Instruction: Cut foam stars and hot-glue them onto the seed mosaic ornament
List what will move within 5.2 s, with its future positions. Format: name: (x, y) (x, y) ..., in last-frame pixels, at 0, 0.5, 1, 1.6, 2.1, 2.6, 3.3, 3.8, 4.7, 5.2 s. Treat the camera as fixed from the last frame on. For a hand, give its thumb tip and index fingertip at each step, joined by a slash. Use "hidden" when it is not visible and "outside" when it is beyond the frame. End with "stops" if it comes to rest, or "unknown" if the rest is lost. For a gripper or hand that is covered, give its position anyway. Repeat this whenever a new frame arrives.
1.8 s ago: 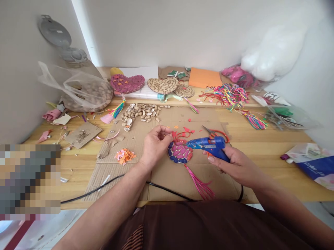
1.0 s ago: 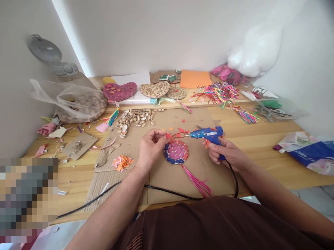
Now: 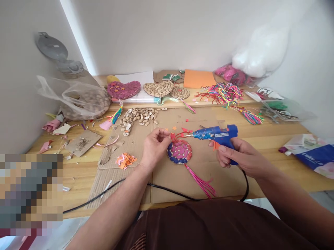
blue hot glue gun: (219, 135) (207, 130) (204, 135) (199, 138) (198, 137) stops
right hand: (217, 148)/(217, 152) (204, 140)/(206, 144) (203, 145)/(214, 152) (197, 149)/(213, 155) (196, 147)/(211, 153) (195, 147)/(210, 152) (195, 147)/(211, 152) (194, 146)/(209, 151) (195, 146)/(212, 152) (195, 147)/(213, 152)

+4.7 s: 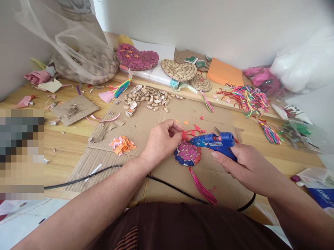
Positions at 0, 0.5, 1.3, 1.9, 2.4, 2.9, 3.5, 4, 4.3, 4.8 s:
blue hot glue gun: (218, 142) (218, 142) (226, 134) (268, 120) hidden outside (260, 141) (254, 142) stops
small red foam star: (184, 135) (184, 134) (181, 128) (182, 126) (177, 123) (172, 120) (172, 142) stops
left hand: (179, 136)/(182, 132) (180, 136)/(182, 133) (177, 130)/(179, 127) (177, 126)/(180, 125) (187, 121)/(189, 124) (171, 117)/(167, 107) (171, 142)/(169, 137) stops
right hand: (213, 153)/(231, 165) (212, 154)/(233, 166) (221, 144)/(224, 153) (252, 129)/(241, 125) unknown

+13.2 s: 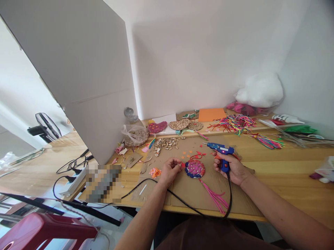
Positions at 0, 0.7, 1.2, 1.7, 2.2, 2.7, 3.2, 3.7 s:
blue hot glue gun: (223, 149) (222, 149) (223, 150) (221, 151) (221, 150) (221, 150) (221, 149) (226, 133)
right hand: (216, 154)/(216, 155) (217, 155)/(215, 155) (217, 155)/(215, 155) (216, 156)/(214, 154) (215, 157)/(214, 155) (217, 154)/(214, 155) (217, 156)/(219, 159) (223, 139)/(223, 142)

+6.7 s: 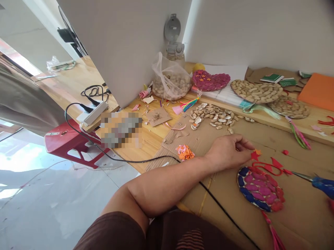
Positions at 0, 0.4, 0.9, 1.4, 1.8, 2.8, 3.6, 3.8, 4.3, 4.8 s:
blue hot glue gun: hidden outside outside outside outside outside outside (333, 197) (331, 194) outside
small red foam star: (255, 156) (255, 155) (260, 162) (258, 164) (258, 164) (258, 164) (254, 155) stops
left hand: (254, 155)/(254, 151) (253, 153)/(253, 150) (258, 160)/(259, 156) (252, 162)/(259, 159) (252, 162)/(259, 159) (250, 161)/(258, 160) (251, 154)/(252, 151) (249, 154)/(252, 151) (251, 156)/(253, 153) (252, 156)/(253, 153)

